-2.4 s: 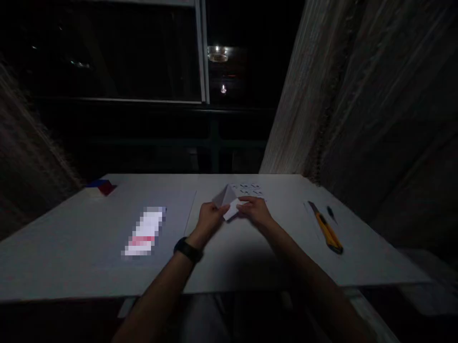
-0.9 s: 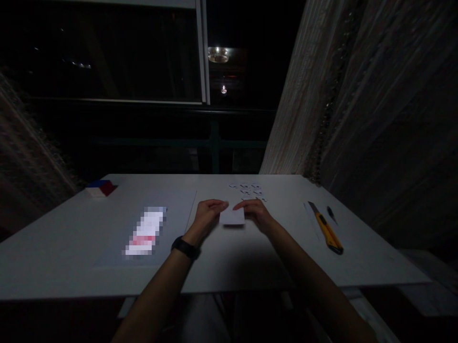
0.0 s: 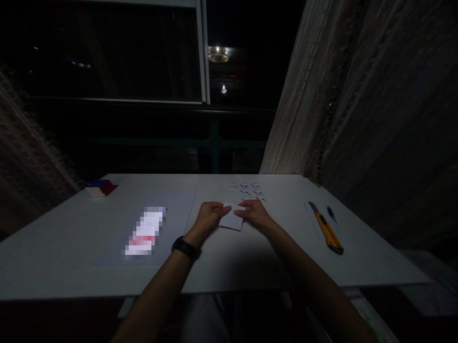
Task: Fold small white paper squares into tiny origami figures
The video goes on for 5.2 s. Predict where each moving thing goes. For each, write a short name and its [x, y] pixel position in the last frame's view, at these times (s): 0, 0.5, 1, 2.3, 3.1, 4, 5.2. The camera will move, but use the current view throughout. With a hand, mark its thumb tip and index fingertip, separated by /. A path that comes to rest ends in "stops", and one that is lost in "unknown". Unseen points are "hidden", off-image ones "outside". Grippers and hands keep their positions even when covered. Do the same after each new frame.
white folded paper: [232, 219] [232, 223] [233, 223] [230, 215] [225, 211] [231, 217] [230, 221]
left hand: [232, 208]/[229, 211] [234, 213]/[230, 212] [235, 214]/[229, 217] [234, 216]/[229, 211] [231, 211]/[225, 202] [230, 207]/[226, 208] [230, 207]/[227, 213]
right hand: [235, 214]/[238, 211] [232, 223]/[235, 220] [232, 220]/[236, 221] [234, 223]/[235, 209] [232, 218]/[234, 207] [234, 207]/[236, 209] [234, 208]/[234, 210]

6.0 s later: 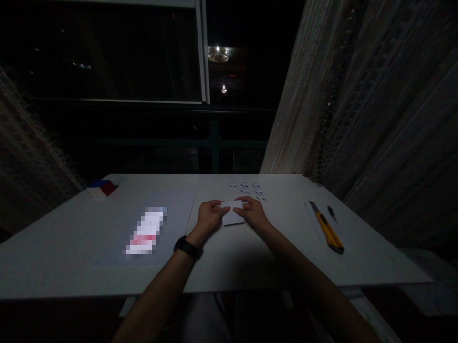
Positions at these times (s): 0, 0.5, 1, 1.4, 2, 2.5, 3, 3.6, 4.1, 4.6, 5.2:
white folded paper: [233, 212] [229, 208] [232, 203] [232, 202] [233, 201] [229, 204] [228, 207] [229, 215] [227, 212] [227, 216] [225, 207]
left hand: [232, 208]/[227, 207] [224, 202]/[223, 198] [223, 202]/[228, 202] [230, 205]/[230, 207] [227, 203]/[226, 203] [231, 204]/[233, 203] [230, 205]/[231, 211] [226, 206]/[227, 201] stops
right hand: [235, 211]/[236, 203] [241, 206]/[237, 193] [237, 202]/[236, 204] [238, 200]/[238, 210] [239, 200]/[240, 208] [230, 214]/[231, 216] [227, 219]/[231, 213] [238, 224]/[230, 215] [237, 227]/[228, 220] [236, 235]/[230, 231] [238, 205]/[230, 211]

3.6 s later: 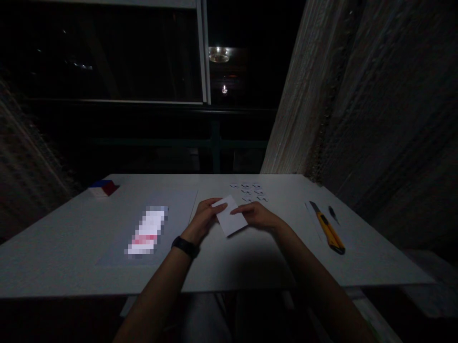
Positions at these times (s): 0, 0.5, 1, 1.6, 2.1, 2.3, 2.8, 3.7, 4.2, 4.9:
white folded paper: [230, 215] [228, 211] [228, 216] [226, 207] [234, 225] [237, 228] [239, 221] [234, 212] stops
left hand: [227, 206]/[228, 201] [231, 208]/[227, 202] [231, 208]/[227, 203] [229, 206]/[225, 200] [236, 210]/[237, 200] [236, 213]/[236, 211] [239, 219]/[238, 212] [230, 205]/[230, 208] [230, 204]/[228, 208] [231, 204]/[228, 202]
right hand: [239, 223]/[231, 215] [238, 227]/[229, 220] [237, 235]/[231, 231] [239, 205]/[231, 211] [236, 224]/[241, 225] [237, 222]/[238, 218] [236, 206]/[235, 208] [239, 202]/[233, 202] [237, 204]/[232, 204] [231, 213]/[230, 203]

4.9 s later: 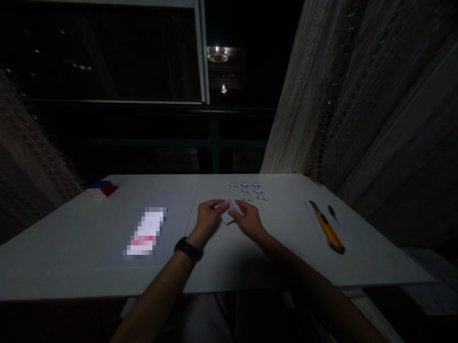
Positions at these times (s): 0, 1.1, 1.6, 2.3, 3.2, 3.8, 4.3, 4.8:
right hand: [230, 213]/[229, 203] [234, 209]/[232, 202] [235, 208]/[232, 201] [234, 209]/[230, 202] [234, 207]/[234, 209] [231, 208]/[235, 214] [231, 210]/[238, 219] [230, 211]/[238, 219]

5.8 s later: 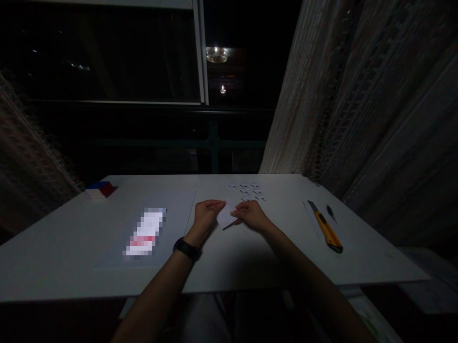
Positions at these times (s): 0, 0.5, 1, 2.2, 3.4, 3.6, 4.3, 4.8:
white folded paper: [227, 216] [227, 215] [230, 224] [231, 207] [232, 210] [233, 213] [231, 213] [232, 209]
left hand: [227, 203]/[224, 204] [227, 204]/[224, 205] [234, 211]/[230, 213] [228, 205]/[225, 207] [223, 204]/[226, 205] [228, 211]/[226, 204] [228, 207]/[226, 209] [229, 208]/[224, 208]
right hand: [230, 213]/[233, 214] [231, 211]/[235, 215] [233, 210]/[237, 212] [235, 206]/[241, 207] [242, 210]/[236, 207] [241, 210]/[234, 208] [227, 221]/[228, 211] [227, 218]/[230, 216]

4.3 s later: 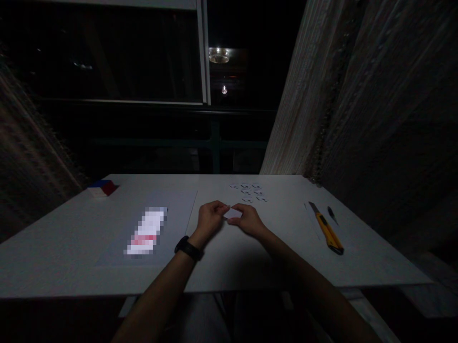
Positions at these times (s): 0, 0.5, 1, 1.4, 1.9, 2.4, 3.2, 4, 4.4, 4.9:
white folded paper: [232, 213] [233, 209] [235, 211] [233, 212] [235, 216] [234, 217] [234, 218] [239, 216] [239, 214] [242, 212]
left hand: [229, 207]/[227, 210] [230, 209]/[225, 208] [236, 213]/[234, 210] [233, 209]/[230, 208] [235, 211]/[231, 211] [237, 212]/[230, 219] [235, 211]/[231, 218] stops
right hand: [228, 221]/[229, 211] [228, 218]/[231, 216] [231, 215]/[234, 217] [235, 210]/[235, 208] [237, 207]/[238, 208] [237, 208]/[239, 209] [236, 206]/[237, 209] [239, 202]/[241, 208] [241, 200]/[243, 206] [243, 198]/[245, 204]

